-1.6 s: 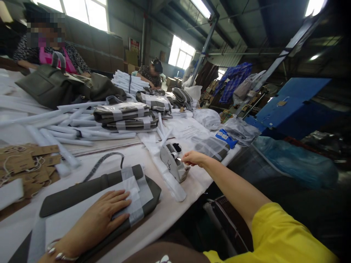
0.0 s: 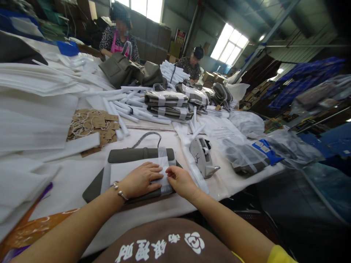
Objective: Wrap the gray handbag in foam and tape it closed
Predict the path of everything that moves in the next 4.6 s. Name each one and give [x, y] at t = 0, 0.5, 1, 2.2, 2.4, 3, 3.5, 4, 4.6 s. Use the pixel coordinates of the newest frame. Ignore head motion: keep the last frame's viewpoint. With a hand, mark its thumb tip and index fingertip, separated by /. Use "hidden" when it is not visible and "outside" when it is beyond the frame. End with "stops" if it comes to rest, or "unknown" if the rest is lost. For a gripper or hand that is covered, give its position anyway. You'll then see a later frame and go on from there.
piece of clear tape: hidden hidden hidden [205, 192] [184, 190] [163, 177] [163, 174] [164, 172] [166, 175]
right hand: [169, 178]/[165, 174] [167, 172]/[173, 167] [213, 152]/[212, 155] [205, 191]/[209, 193] [186, 199]/[186, 191] [165, 181]/[165, 175] [164, 182]/[164, 173] [163, 182]/[165, 170] [164, 186]/[168, 172]

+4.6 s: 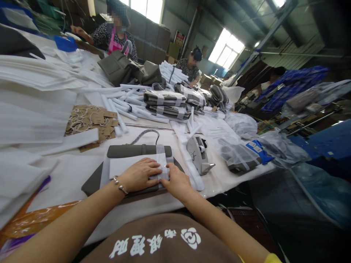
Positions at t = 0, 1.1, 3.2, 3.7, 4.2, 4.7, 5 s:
gray handbag: [136, 169] [138, 169] [148, 167] stops
white rectangular foam pad: [137, 164] [138, 163] [146, 161] stops
translucent foam strip: [105, 170] [105, 170] [105, 170] [105, 170] [105, 170] [114, 149] [116, 140]
left hand: [160, 182]/[164, 175] [159, 180]/[165, 163] unknown
right hand: [162, 181]/[166, 167] [165, 188]/[161, 177] [205, 182]/[202, 184] [206, 204]/[209, 210] [162, 204]/[165, 207] [168, 203]/[169, 208] [151, 201]/[148, 191]

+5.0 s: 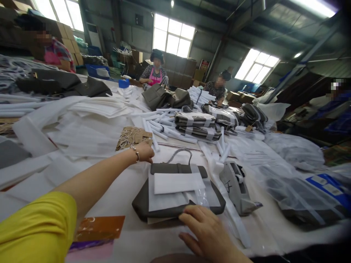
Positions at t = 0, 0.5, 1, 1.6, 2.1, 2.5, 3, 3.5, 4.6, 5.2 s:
gray handbag: [179, 191] [179, 191] [177, 198] stops
white rectangular foam pad: [178, 183] [178, 183] [178, 183] [178, 183] [178, 183] [178, 183] [178, 183] [178, 183] [178, 183] [183, 190]
translucent foam strip: [152, 159] [155, 152] [150, 165] [149, 170] [157, 163] [161, 163] [162, 161] [156, 161] [161, 165] [162, 201]
left hand: [151, 163]/[148, 160] [156, 157]/[153, 154] [167, 152]/[164, 150] [158, 165]/[151, 168] [166, 165]/[161, 164] [166, 168]/[166, 167] [163, 168]/[163, 166] [160, 168]/[159, 165] [170, 175]/[169, 177] [156, 194]/[169, 185]
right hand: [184, 237]/[181, 223] [172, 214]/[164, 204] [166, 236]/[161, 209] [167, 225]/[161, 212] [167, 224]/[161, 214] [166, 224]/[161, 214] [167, 223]/[162, 213] [166, 224]/[162, 214] [171, 236]/[165, 214] outside/[179, 258]

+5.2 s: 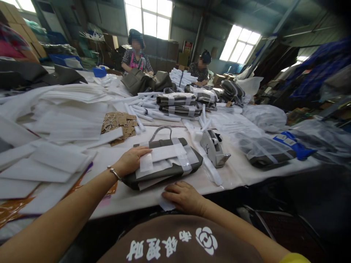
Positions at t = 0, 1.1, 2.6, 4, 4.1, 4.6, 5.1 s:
white rectangular foam pad: [163, 153] [161, 153] [162, 150] [169, 148] [169, 147] [168, 147] [158, 150]
translucent foam strip: [146, 162] [142, 153] [144, 160] [144, 161] [145, 160] [145, 155] [143, 142]
left hand: [140, 157]/[152, 151] [146, 154]/[150, 153] [141, 154]/[145, 156] [147, 163]/[148, 164] [147, 163]/[147, 165] [146, 163]/[148, 165] [141, 147]/[143, 146]
right hand: [171, 205]/[164, 197] [148, 207]/[149, 204] [145, 161]/[147, 163] [147, 156]/[146, 160] [148, 154]/[147, 158] [150, 144]/[146, 144] [151, 137]/[147, 134]

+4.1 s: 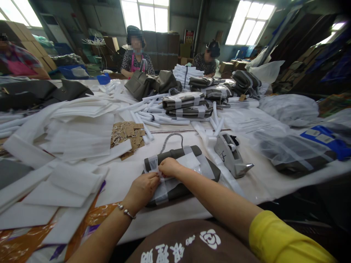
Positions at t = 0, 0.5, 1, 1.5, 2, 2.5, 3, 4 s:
white rectangular foam pad: [182, 162] [182, 163] [171, 168] [175, 166] [175, 166] [178, 166] [181, 165] [182, 166]
translucent foam strip: [157, 178] [157, 172] [154, 159] [155, 140] [157, 140] [159, 163] [159, 172] [159, 175]
left hand: [160, 182]/[161, 183] [160, 183]/[162, 183] [153, 166]/[155, 164] [157, 138]/[155, 143] [158, 128]/[157, 131] [162, 165]/[162, 167] [158, 177]/[159, 175] [159, 183]/[160, 179]
right hand: [160, 168]/[159, 174] [161, 158]/[157, 158] [162, 151]/[157, 148] [164, 188]/[158, 181] [164, 189]/[159, 182] [164, 188]/[160, 181] [162, 188]/[162, 175] [162, 173]/[162, 174]

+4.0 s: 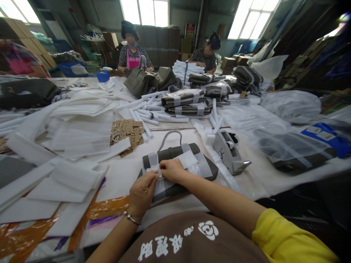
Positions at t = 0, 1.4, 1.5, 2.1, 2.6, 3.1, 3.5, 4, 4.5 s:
left hand: [156, 179]/[158, 176] [151, 184]/[158, 172] [152, 183]/[157, 173] [155, 180]/[158, 173] [157, 175]/[157, 174] [159, 172]/[162, 169] [156, 178]/[159, 176] [156, 180]/[160, 179] [154, 185]/[161, 182]
right hand: [160, 170]/[160, 171] [159, 169]/[158, 170] [159, 169]/[158, 170] [158, 169]/[158, 170] [160, 168]/[160, 170] [159, 169]/[161, 170] [161, 168]/[159, 170] [160, 168]/[159, 170] [162, 182]/[157, 180]

